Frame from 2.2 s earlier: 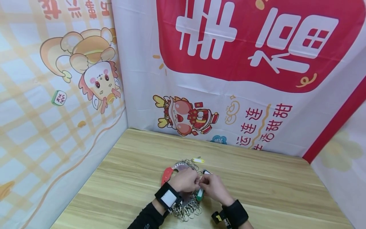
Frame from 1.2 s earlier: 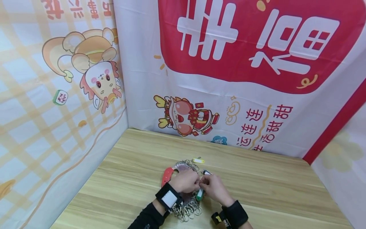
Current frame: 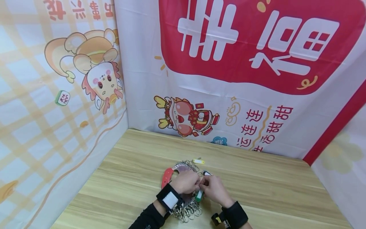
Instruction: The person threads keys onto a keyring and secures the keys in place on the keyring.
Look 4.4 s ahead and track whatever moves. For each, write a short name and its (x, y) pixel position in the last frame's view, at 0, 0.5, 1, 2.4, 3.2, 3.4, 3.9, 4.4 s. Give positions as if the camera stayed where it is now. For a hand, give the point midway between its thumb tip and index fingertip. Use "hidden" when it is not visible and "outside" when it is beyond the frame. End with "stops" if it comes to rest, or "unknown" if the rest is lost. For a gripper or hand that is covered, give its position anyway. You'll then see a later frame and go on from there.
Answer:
key with green tag: (200, 195) (200, 195) (200, 195) (202, 195) (203, 196) (205, 197) (211, 206) hidden
right hand: (197, 186) (196, 186) (196, 186) (196, 186) (198, 187) (199, 188) (203, 197) unknown

